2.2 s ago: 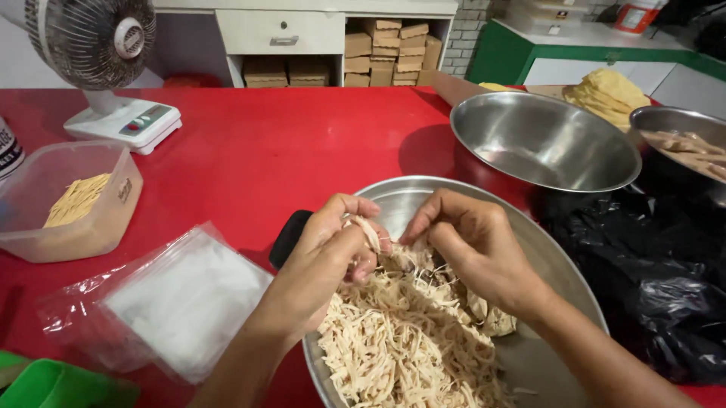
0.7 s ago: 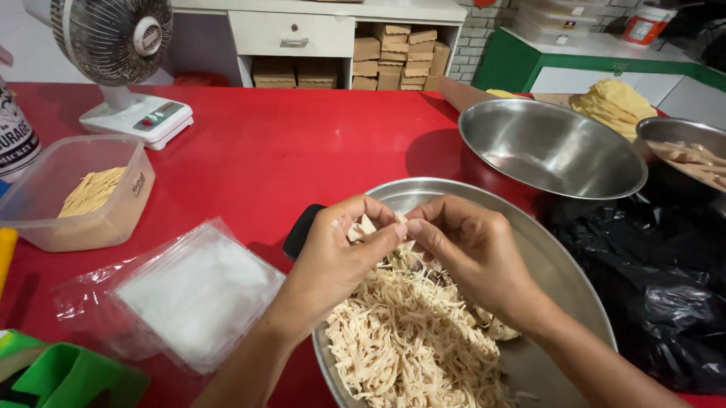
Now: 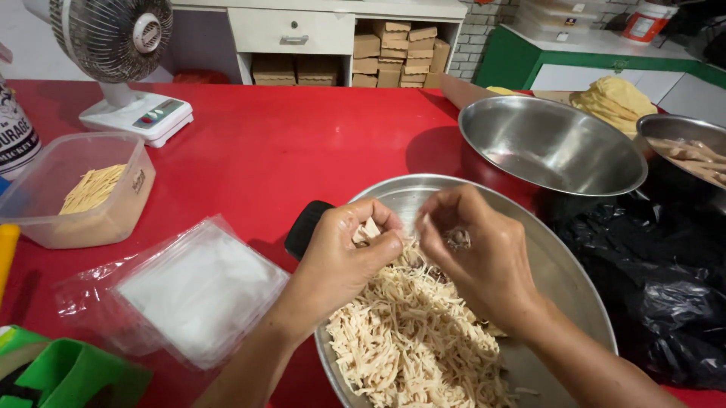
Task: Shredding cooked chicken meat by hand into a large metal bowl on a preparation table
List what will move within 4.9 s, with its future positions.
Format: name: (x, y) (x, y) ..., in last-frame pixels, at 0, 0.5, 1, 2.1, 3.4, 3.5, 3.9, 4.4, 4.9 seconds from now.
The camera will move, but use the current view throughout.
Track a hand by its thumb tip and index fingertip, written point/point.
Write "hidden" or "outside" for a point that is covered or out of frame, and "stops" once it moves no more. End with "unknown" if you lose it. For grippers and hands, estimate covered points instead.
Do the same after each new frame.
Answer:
piece of cooked chicken: (369, 232) (386, 237) (383, 230) (383, 230) (385, 229) (380, 230) (367, 234) (375, 243) (388, 261)
left hand: (399, 238)/(399, 237) (375, 228)/(394, 212) (407, 231)/(402, 239) (411, 228)/(406, 237) (415, 228)/(398, 224) (414, 226)/(402, 223) (409, 238)/(403, 240) (383, 207)/(397, 179) (395, 201)/(381, 189)
right hand: (424, 228)/(426, 215) (393, 248)/(399, 240) (414, 226)/(417, 231) (433, 202)/(426, 212) (422, 218)/(426, 191) (421, 225)/(431, 179) (434, 219)/(439, 185) (418, 230)/(409, 222) (383, 262)/(391, 255)

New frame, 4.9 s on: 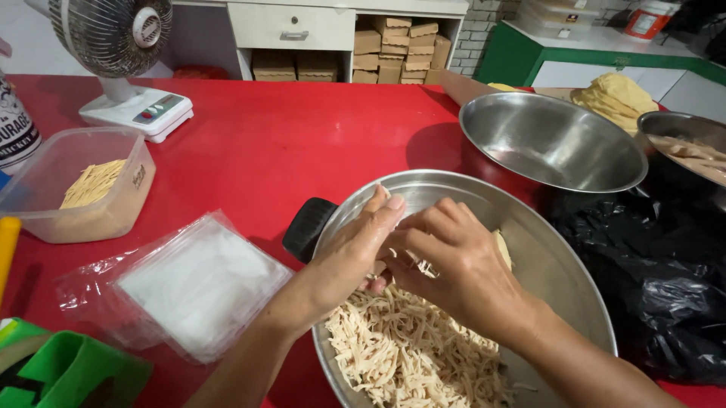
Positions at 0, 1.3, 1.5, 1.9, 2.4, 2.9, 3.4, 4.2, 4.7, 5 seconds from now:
piece of cooked chicken: (388, 258) (405, 222) (405, 223) (415, 227) (400, 221) (415, 220) (416, 228) (414, 220) (418, 228) (410, 223)
left hand: (395, 198)/(381, 186) (409, 221)/(409, 218) (416, 227)/(401, 218) (414, 229)/(412, 228) (402, 218)/(400, 213) (411, 227)/(405, 225) (416, 232)/(412, 238) (421, 228)/(419, 233) (423, 238)/(421, 234) (408, 225)/(409, 222)
right hand: (383, 259)/(391, 252) (429, 212)/(425, 205) (410, 231)/(416, 212) (438, 218)/(426, 196) (401, 241)/(401, 225) (420, 219)/(436, 193) (424, 220)/(437, 195) (425, 219)/(417, 221) (426, 229)/(432, 237) (436, 213)/(437, 217)

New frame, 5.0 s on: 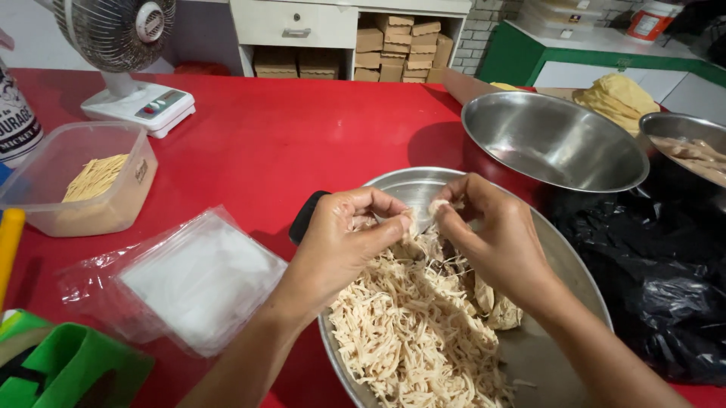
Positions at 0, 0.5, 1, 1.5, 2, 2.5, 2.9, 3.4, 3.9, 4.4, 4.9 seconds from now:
piece of cooked chicken: (413, 219) (418, 223) (411, 229) (412, 224) (416, 222) (406, 219) (398, 217) (388, 214) (404, 227) (403, 222) (405, 218)
left hand: (411, 221)/(411, 218) (413, 227)/(411, 226) (416, 226)/(420, 231) (411, 224)/(411, 235) (416, 221)/(413, 234) (404, 238)/(390, 242) (384, 215)/(390, 201) (395, 212)/(403, 166) (408, 228)/(421, 166) (405, 223)/(396, 226) (401, 219)/(401, 207)
right hand: (439, 209)/(440, 213) (443, 210)/(437, 211) (435, 217)/(433, 211) (430, 221)/(433, 218) (422, 230)/(427, 208) (391, 372)/(364, 276) (403, 291)/(397, 275) (415, 244)/(417, 233) (411, 229)/(418, 238) (408, 229)/(411, 224) (425, 207)/(416, 216)

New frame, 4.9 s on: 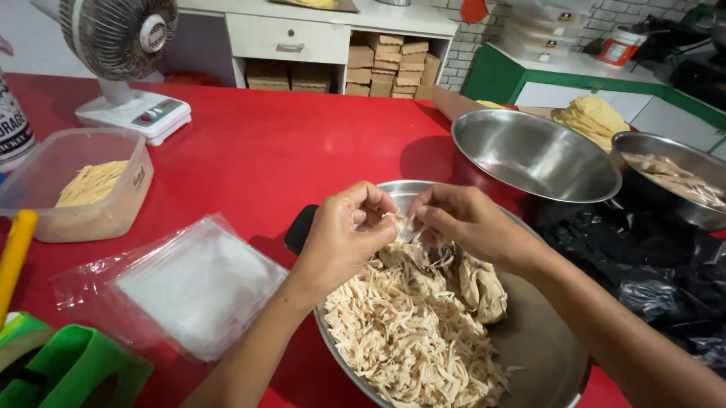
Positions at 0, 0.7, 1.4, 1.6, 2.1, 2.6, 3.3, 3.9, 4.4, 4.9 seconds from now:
piece of cooked chicken: (399, 223) (403, 226) (405, 239) (412, 230) (409, 226) (408, 227) (406, 233) (410, 233) (409, 237) (402, 232)
left hand: (395, 224)/(395, 213) (414, 234)/(402, 224) (414, 245)/(403, 236) (415, 239)/(409, 229) (415, 233)/(403, 222) (410, 235)/(401, 227) (410, 236)/(404, 223) (406, 241)/(410, 230) (407, 238)/(413, 231) (404, 233)/(410, 239)
right hand: (418, 212)/(409, 221) (415, 215)/(415, 210) (418, 222)/(417, 218) (420, 217)/(420, 220) (417, 227)/(418, 228) (426, 223)/(427, 218) (433, 213)/(430, 213) (429, 212)/(425, 222) (420, 232)/(421, 230) (413, 240)/(413, 231)

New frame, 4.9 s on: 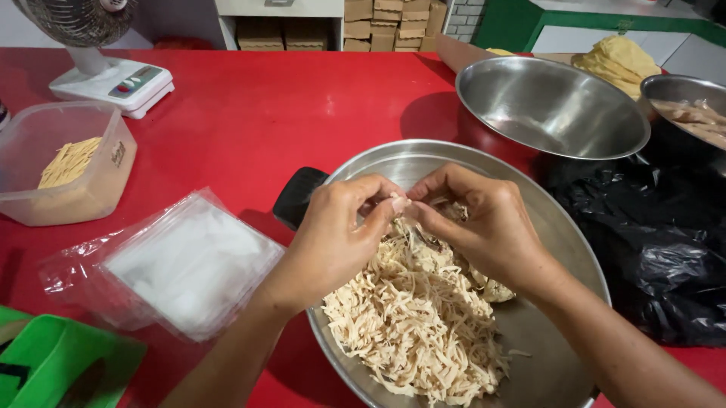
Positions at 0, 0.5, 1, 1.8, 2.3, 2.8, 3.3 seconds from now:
left hand: (400, 205)/(408, 211) (392, 206)/(384, 222) (382, 168)/(370, 207) (385, 211)/(380, 210) (411, 245)/(388, 252) (404, 204)/(389, 215) (426, 268)/(438, 245)
right hand: (412, 212)/(412, 202) (416, 370)/(371, 276) (422, 214)/(433, 178) (428, 304)/(427, 303) (420, 286)/(420, 284) (518, 243)/(499, 220) (644, 281)/(646, 267)

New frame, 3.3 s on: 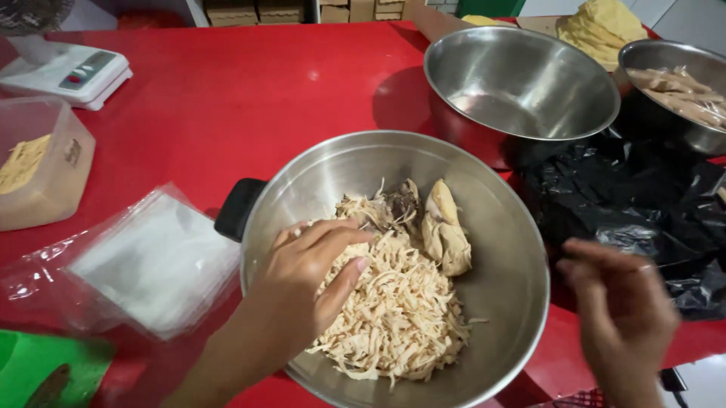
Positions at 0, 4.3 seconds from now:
left hand: (361, 266)/(373, 242) outside

